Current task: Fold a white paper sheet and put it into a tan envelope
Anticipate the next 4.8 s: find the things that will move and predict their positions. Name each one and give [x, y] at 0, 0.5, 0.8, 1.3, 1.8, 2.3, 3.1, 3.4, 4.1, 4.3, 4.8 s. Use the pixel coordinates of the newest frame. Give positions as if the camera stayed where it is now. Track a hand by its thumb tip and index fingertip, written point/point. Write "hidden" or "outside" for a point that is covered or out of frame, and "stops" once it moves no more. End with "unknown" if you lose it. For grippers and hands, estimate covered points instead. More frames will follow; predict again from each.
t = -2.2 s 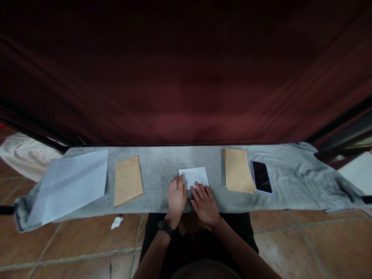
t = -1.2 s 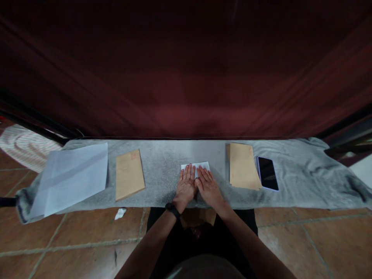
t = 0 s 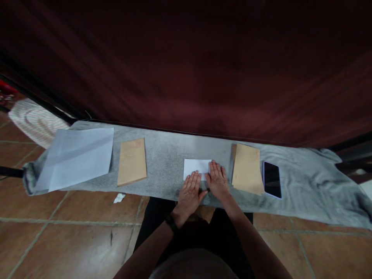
left hand: [206, 191]/[201, 175] [194, 191]/[192, 176] [191, 191]/[191, 176] [200, 175]/[201, 164] [193, 174]/[192, 162] [194, 174]/[193, 162] [198, 194]/[202, 179] [196, 196]/[198, 179] [191, 194]/[193, 179] [191, 194]/[190, 178] [189, 174]/[186, 167]
right hand: [207, 175]/[210, 163] [198, 183]/[198, 170] [200, 188]/[203, 174] [202, 189]/[204, 175] [201, 180]/[201, 169] [203, 173]/[207, 162] [205, 174]/[210, 162] [209, 175]/[212, 163] [196, 188]/[195, 175] [199, 191]/[202, 178] [202, 190]/[206, 177]

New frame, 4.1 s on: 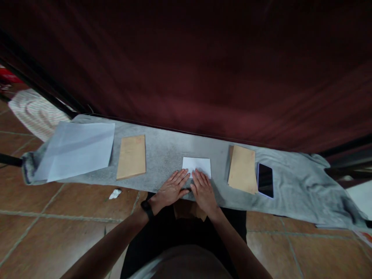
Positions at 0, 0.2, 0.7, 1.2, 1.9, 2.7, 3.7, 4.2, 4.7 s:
folded white paper sheet: [196, 168] [197, 168] [196, 168] [206, 156] [192, 169] stops
left hand: [188, 191]/[191, 176] [188, 190]/[188, 175] [187, 171]/[184, 164] [190, 164]/[188, 158] [183, 176]/[180, 164] [192, 185]/[187, 171] [194, 175]/[194, 163] [187, 174]/[185, 162] [199, 180]/[197, 167]
right hand: [193, 185]/[193, 173] [196, 188]/[199, 175] [199, 187]/[204, 175] [207, 167]/[200, 165] [200, 187]/[200, 176] [199, 189]/[202, 176] [199, 178]/[198, 168] [198, 173]/[202, 162] [199, 174]/[202, 162]

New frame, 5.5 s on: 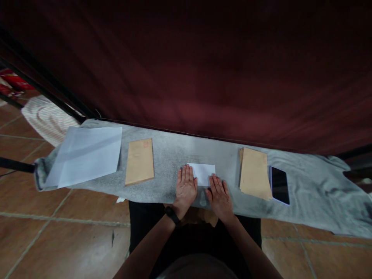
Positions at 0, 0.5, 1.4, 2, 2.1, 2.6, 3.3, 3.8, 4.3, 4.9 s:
left hand: [196, 179]/[193, 166] [205, 195]/[207, 181] [215, 182]/[213, 170] [202, 183]/[202, 170] [203, 184]/[202, 170] [202, 183]/[199, 169] [198, 181]/[192, 168] [190, 175]/[188, 165] [191, 168]/[192, 166] [188, 179]/[184, 165]
right hand: [208, 191]/[210, 178] [209, 198]/[208, 185] [213, 200]/[213, 186] [214, 199]/[213, 185] [211, 197]/[211, 182] [208, 186]/[211, 173] [207, 178]/[210, 167] [197, 186]/[204, 173] [205, 178]/[202, 169] [219, 180]/[218, 175]

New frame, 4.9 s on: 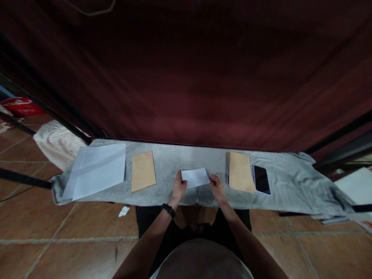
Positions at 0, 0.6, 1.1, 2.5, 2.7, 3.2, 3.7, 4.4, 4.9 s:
left hand: [186, 182]/[181, 171] [186, 181]/[186, 172] [191, 188]/[194, 179] [186, 187]/[192, 182] [187, 177]/[188, 177] [186, 173]/[187, 173] [198, 179]/[196, 171] [193, 182]/[188, 172] [191, 182]/[189, 172]
right hand: [211, 179]/[210, 176] [195, 195]/[195, 184] [197, 183]/[193, 176] [199, 186]/[196, 180] [207, 175]/[203, 174] [207, 175]/[205, 168] [198, 183]/[195, 174] [199, 183]/[198, 174] [201, 186]/[203, 176]

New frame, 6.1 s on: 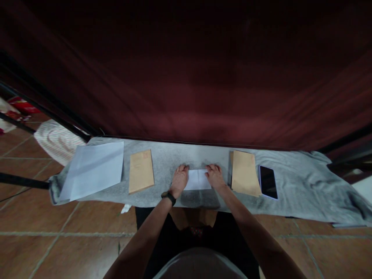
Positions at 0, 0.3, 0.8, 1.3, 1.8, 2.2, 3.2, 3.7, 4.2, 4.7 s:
tan envelope: [141, 170] [141, 170] [141, 170] [141, 170] [141, 170] [141, 170] [141, 170] [140, 171] [151, 169] [177, 171]
left hand: [186, 173]/[189, 169] [184, 168]/[187, 169] [187, 191]/[192, 188] [186, 193]/[193, 185] [200, 190]/[198, 178] [197, 189]/[198, 178] [194, 189]/[193, 178] [155, 180]/[146, 172] [150, 177]/[149, 177] [178, 178]/[178, 179]
right hand: [207, 173]/[204, 168] [210, 167]/[206, 168] [215, 190]/[209, 189] [206, 191]/[203, 182] [206, 190]/[202, 180] [200, 185]/[199, 175] [202, 186]/[204, 175] [204, 185]/[208, 175] [195, 183]/[195, 175] [188, 179]/[186, 176]

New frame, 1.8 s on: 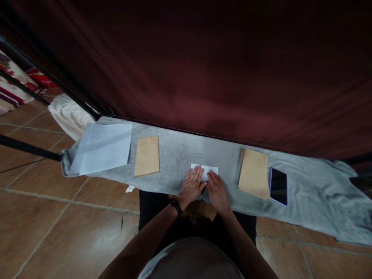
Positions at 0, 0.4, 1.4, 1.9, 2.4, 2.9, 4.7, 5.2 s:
tan envelope: [147, 156] [147, 156] [147, 156] [146, 156] [157, 155] [183, 161] [197, 179] [197, 180]
left hand: [205, 183]/[204, 171] [201, 182]/[204, 170] [199, 182]/[199, 170] [160, 167]/[152, 157] [156, 163]/[155, 162] [184, 168]/[184, 169] [196, 187]/[207, 170] [195, 195]/[206, 174]
right hand: [211, 184]/[207, 174] [205, 178]/[205, 168] [207, 179]/[210, 168] [210, 179]/[214, 169] [201, 176]/[201, 167] [195, 170]/[193, 167] unknown

